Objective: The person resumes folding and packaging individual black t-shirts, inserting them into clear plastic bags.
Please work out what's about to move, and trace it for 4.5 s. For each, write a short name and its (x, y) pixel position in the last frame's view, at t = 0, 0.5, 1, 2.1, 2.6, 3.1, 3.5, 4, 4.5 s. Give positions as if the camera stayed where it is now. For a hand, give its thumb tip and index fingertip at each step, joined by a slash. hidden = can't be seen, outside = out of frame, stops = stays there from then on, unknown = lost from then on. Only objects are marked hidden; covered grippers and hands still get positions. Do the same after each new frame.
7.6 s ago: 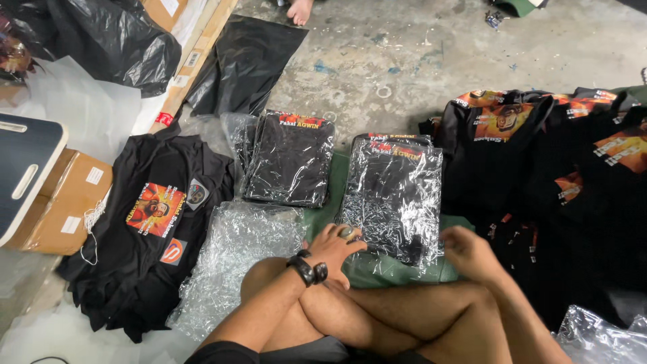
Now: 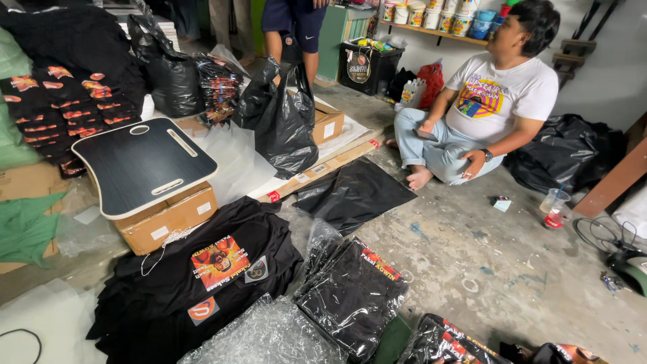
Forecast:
black printed t-shirt: (453, 348) (455, 353) outside (458, 360) outside outside outside outside outside
clear plastic bag: (453, 348) (455, 353) outside (458, 360) outside outside outside outside outside

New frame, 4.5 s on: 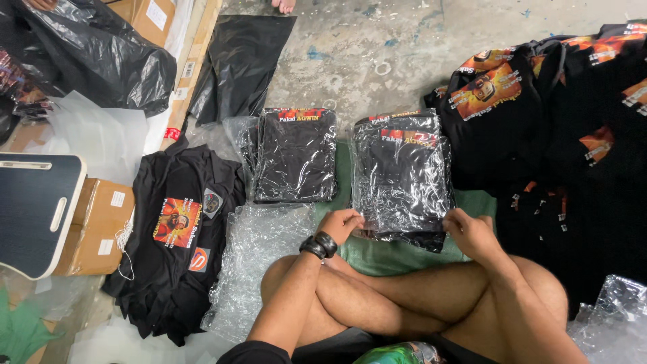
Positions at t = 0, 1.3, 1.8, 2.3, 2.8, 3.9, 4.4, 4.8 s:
clear plastic bag: (401, 186) (253, 239) (268, 258) (259, 261) stops
black printed t-shirt: hidden (397, 175) (403, 184) (409, 174) (403, 170) hidden hidden (381, 164)
clear plastic bag: hidden (397, 183) (403, 189) (407, 178) (405, 172) hidden hidden (363, 176)
left hand: (364, 223)/(363, 229) (233, 291)/(203, 289) (245, 290)/(214, 290) (394, 242)/(385, 214) (390, 225)/(385, 203) unknown
right hand: (447, 229)/(449, 225) (431, 217)/(440, 214) (423, 255)/(425, 237) (445, 218)/(441, 213) (430, 226)/(430, 209) unknown

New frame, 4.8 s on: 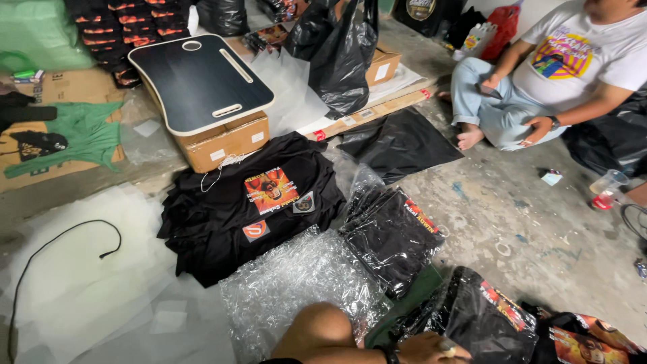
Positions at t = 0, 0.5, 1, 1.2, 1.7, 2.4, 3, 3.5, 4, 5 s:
black printed t-shirt: (475, 324) (475, 348) outside outside outside outside stops
clear plastic bag: (475, 324) (474, 350) (462, 362) outside outside (475, 357) (462, 359) (473, 352) (471, 348) (460, 355)
left hand: (461, 363)/(468, 361) (500, 339)/(502, 329) outside/(504, 341) (497, 363)/(508, 341) outside/(466, 347) outside outside/(427, 345) (414, 353)/(428, 332) (437, 362)/(432, 337) (430, 358)/(417, 337)

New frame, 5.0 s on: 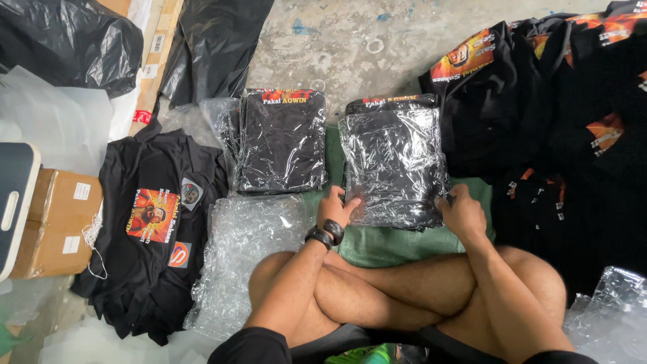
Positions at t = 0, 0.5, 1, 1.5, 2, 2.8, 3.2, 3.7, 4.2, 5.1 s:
clear plastic bag: (394, 169) (346, 161) (232, 228) (251, 233) (256, 245) (242, 265) stops
black printed t-shirt: hidden (402, 174) (402, 174) (402, 174) (402, 174) (400, 166) (400, 165) (400, 168) (398, 164) (388, 195)
clear plastic bag: hidden (403, 177) (403, 177) (403, 177) (403, 177) (401, 169) (401, 170) (401, 173) (397, 170) (382, 200)
left hand: (362, 205)/(345, 199) (312, 204)/(306, 207) (166, 288)/(169, 283) (206, 280)/(203, 279) (206, 287)/(195, 281) (377, 218)/(379, 205) (380, 219)/(373, 219) (377, 249)/(373, 251) (380, 235)/(376, 222) (383, 208)/(381, 184)
right hand: (440, 209)/(453, 201) (445, 188)/(452, 195) (441, 193)/(440, 199) (435, 200)/(433, 204) (435, 214)/(442, 203) (426, 216)/(426, 211) (427, 218)/(429, 214) (428, 249)/(431, 245) (410, 240)/(408, 223) (408, 237)/(400, 234)

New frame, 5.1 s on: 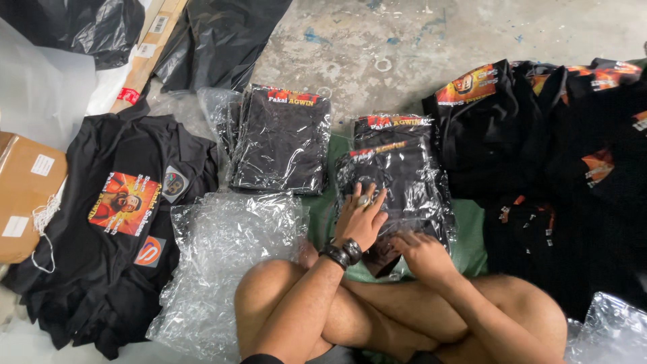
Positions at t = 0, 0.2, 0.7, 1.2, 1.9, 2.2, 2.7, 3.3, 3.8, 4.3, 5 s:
black printed t-shirt: (389, 207) (395, 239) (451, 273) (490, 136) stops
clear plastic bag: (389, 209) (393, 234) (384, 206) (401, 214) (403, 183) (400, 181) (404, 182) (375, 194) (173, 223) (235, 261) (236, 267)
left hand: (387, 218)/(386, 194) (396, 240)/(394, 209) (390, 229)/(387, 200) (398, 247)/(390, 206) (387, 254)/(374, 205) (372, 231)/(367, 230) (375, 220)/(361, 226) (332, 217)/(320, 215) (94, 310)/(89, 309) (189, 292)/(183, 293) (296, 276)/(271, 233)
right hand: (405, 253)/(396, 249) (417, 296)/(399, 290) (501, 214)/(500, 226) (495, 205)/(496, 188) (426, 249)/(428, 220) (440, 230)/(441, 226) (446, 221)/(449, 224) (436, 204)/(451, 210) (443, 192)/(452, 200) (444, 193)/(453, 200) (447, 202)/(467, 191)

